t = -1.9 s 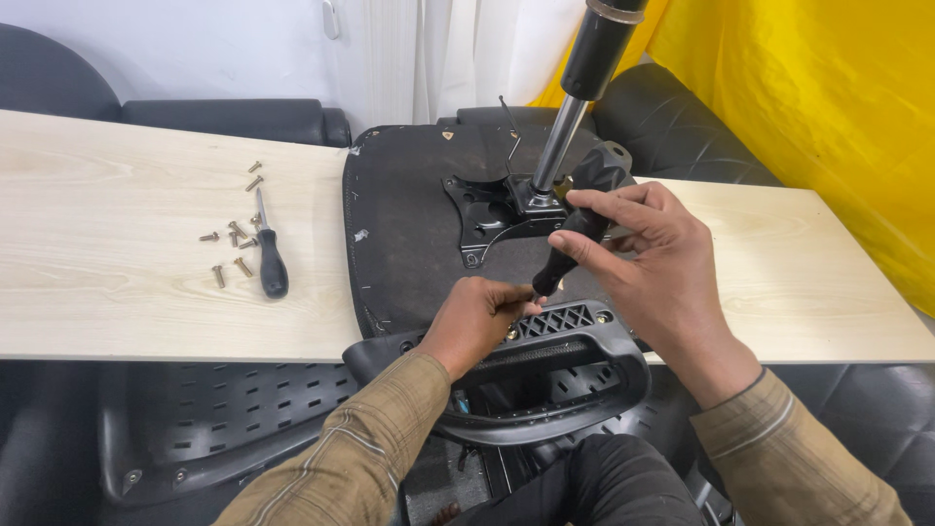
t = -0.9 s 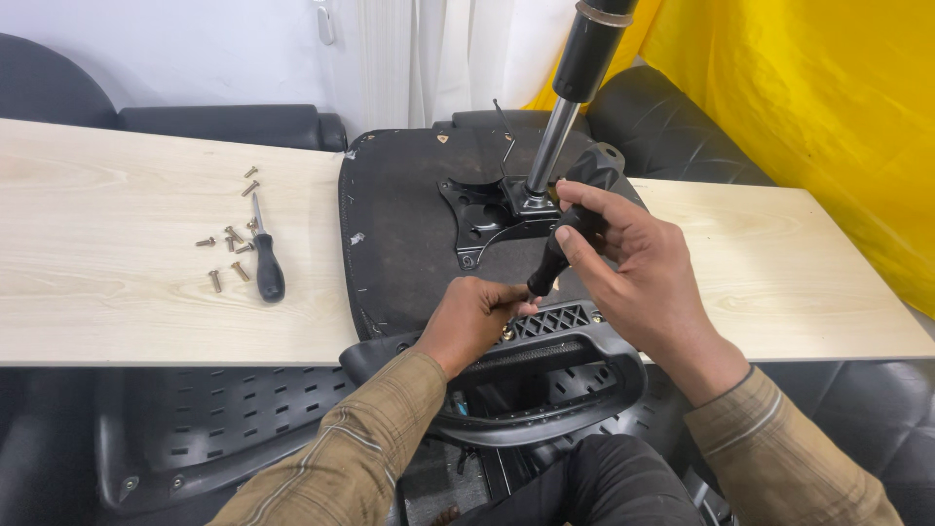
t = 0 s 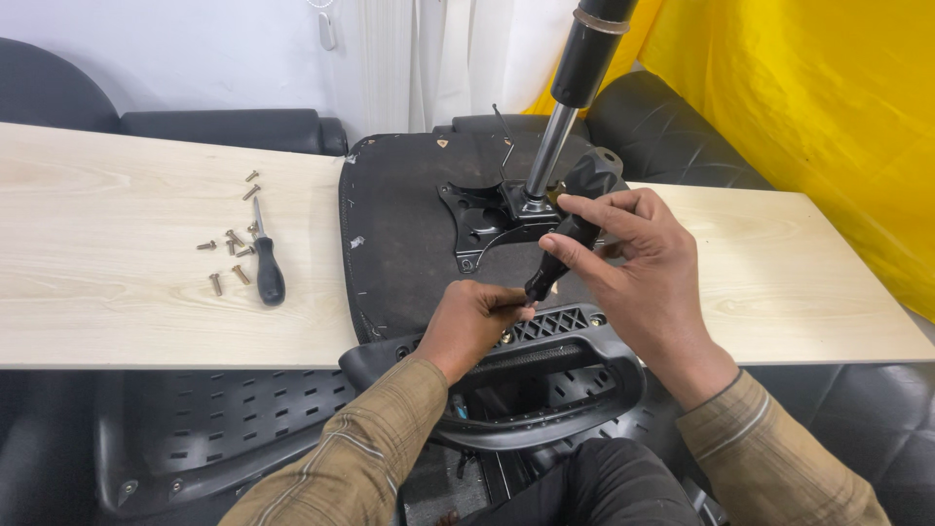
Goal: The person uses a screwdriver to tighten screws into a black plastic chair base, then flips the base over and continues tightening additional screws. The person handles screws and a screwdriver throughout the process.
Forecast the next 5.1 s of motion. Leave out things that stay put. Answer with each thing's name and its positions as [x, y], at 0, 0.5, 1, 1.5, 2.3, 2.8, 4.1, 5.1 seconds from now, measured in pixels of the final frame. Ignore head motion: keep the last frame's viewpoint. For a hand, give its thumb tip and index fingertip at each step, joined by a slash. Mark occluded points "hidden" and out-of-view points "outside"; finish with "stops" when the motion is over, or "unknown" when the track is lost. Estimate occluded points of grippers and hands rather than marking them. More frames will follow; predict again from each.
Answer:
right hand: [550, 245]/[559, 198] [550, 243]/[559, 200] [555, 250]/[552, 194] [560, 237]/[575, 187] [540, 256]/[560, 195] [551, 249]/[563, 192] [555, 238]/[566, 190] [556, 247]/[551, 190]

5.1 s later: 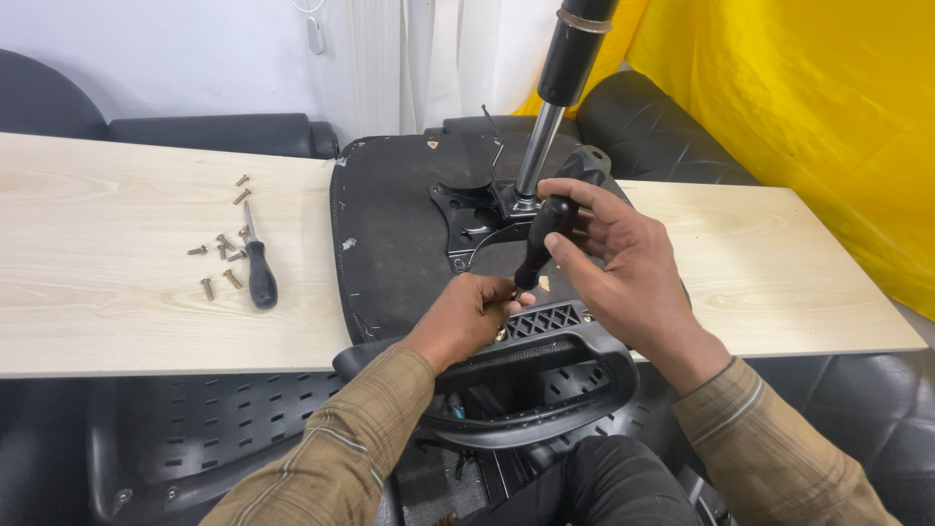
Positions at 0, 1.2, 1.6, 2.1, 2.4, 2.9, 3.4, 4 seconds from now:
right hand: [550, 245]/[544, 189] [551, 244]/[547, 184] [548, 247]/[541, 187] [550, 241]/[545, 187] [540, 240]/[550, 181] [545, 236]/[553, 182] [552, 240]/[557, 185] [553, 249]/[563, 184]

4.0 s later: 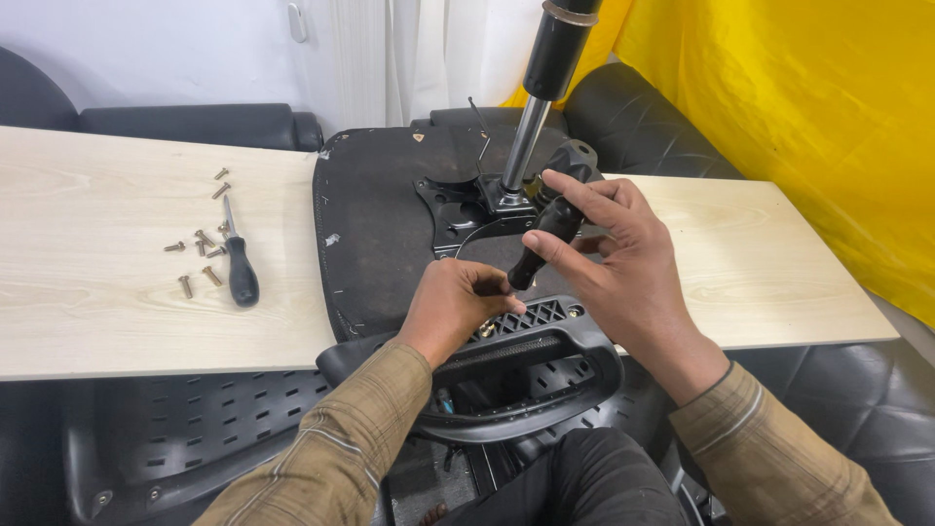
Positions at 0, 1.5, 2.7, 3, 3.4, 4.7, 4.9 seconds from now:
black-handled screwdriver: [535, 253] [523, 260] [651, 267] [650, 267] [624, 251] [642, 242] [648, 252]
brass screw: [486, 327] hidden [226, 275] stops
brass screw: [573, 310] [573, 310] [573, 310] [573, 310] hidden [592, 309] hidden
left hand: [519, 309]/[514, 296] [249, 277]/[236, 276] [550, 338]/[533, 289] [552, 339]/[535, 289] [597, 308]/[590, 262] [641, 272]/[642, 257] [653, 274]/[652, 249]
right hand: [535, 245]/[545, 179] [541, 252]/[573, 194] [665, 258]/[708, 213] [661, 253]/[702, 207] [623, 201]/[642, 199] [641, 182]/[644, 221] [650, 206]/[715, 246]

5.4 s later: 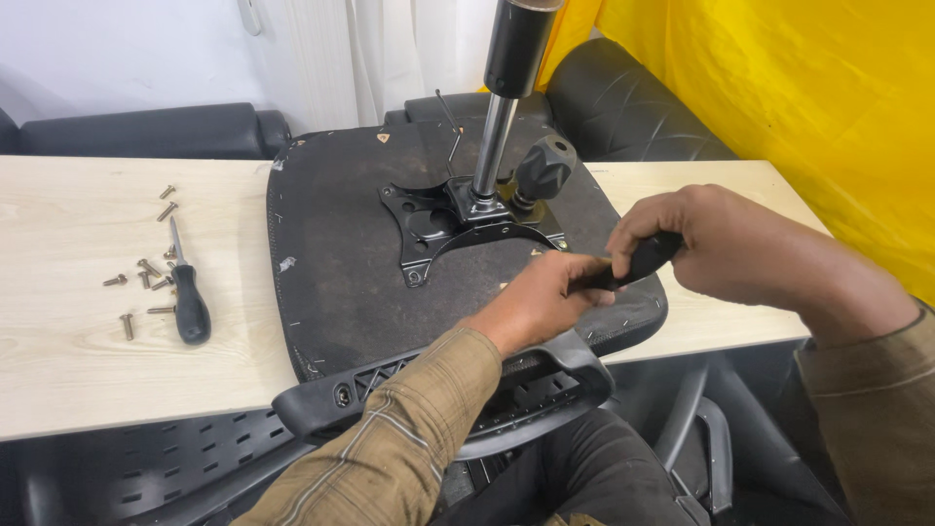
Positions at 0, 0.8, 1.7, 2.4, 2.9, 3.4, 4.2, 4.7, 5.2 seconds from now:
left hand: [617, 302]/[623, 280] [608, 298]/[599, 272] [614, 304]/[601, 273] [622, 299]/[628, 271] [610, 294]/[624, 267] [606, 286]/[616, 262] [612, 286]/[607, 251] [611, 288]/[608, 249] [610, 294]/[620, 260]
right hand: [668, 266]/[607, 266] [632, 237]/[635, 226] [611, 244]/[627, 219] [635, 252]/[635, 182] [636, 253]/[639, 192] [629, 243]/[644, 180] [626, 242]/[636, 200] [624, 242]/[632, 200] [629, 242]/[649, 185]

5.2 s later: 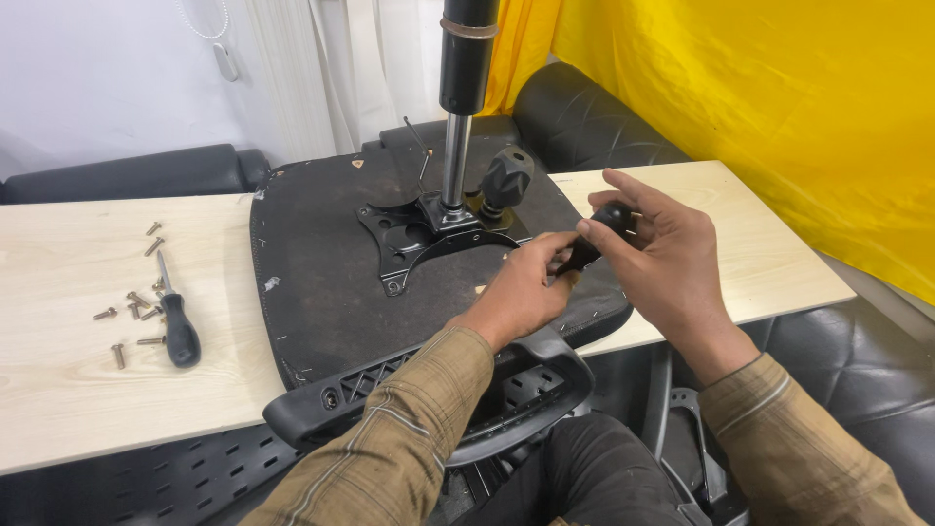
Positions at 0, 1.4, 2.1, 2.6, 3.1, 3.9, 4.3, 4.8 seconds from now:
right hand: [589, 227]/[601, 175] [580, 227]/[582, 185] [583, 219]/[589, 175] [581, 220]/[593, 174] [576, 223]/[588, 182] [605, 224]/[604, 183] [594, 228]/[600, 180] [597, 225]/[587, 183]

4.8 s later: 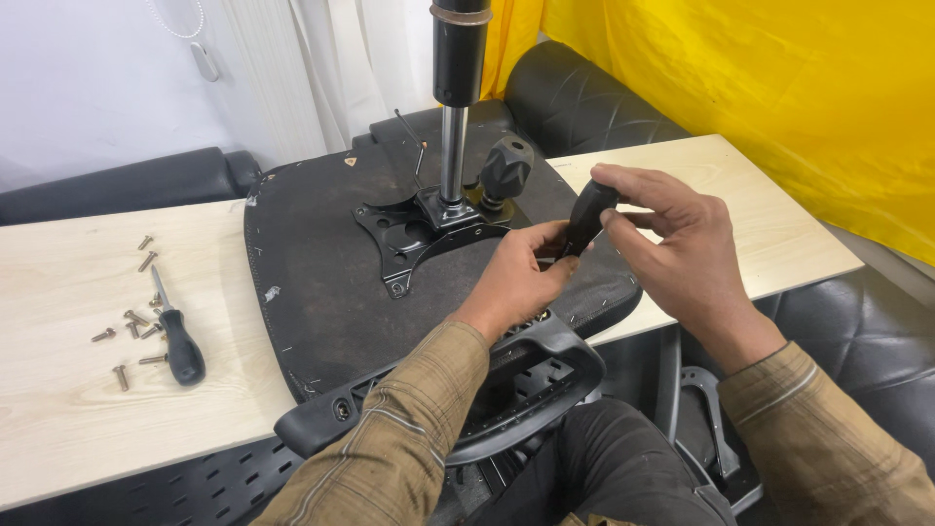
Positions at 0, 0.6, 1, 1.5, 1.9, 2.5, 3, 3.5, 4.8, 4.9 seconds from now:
black-handled screwdriver: [574, 238] [575, 237] [577, 242] [581, 239] [584, 238] [576, 241] [576, 241] [572, 236] [585, 244] [592, 246]

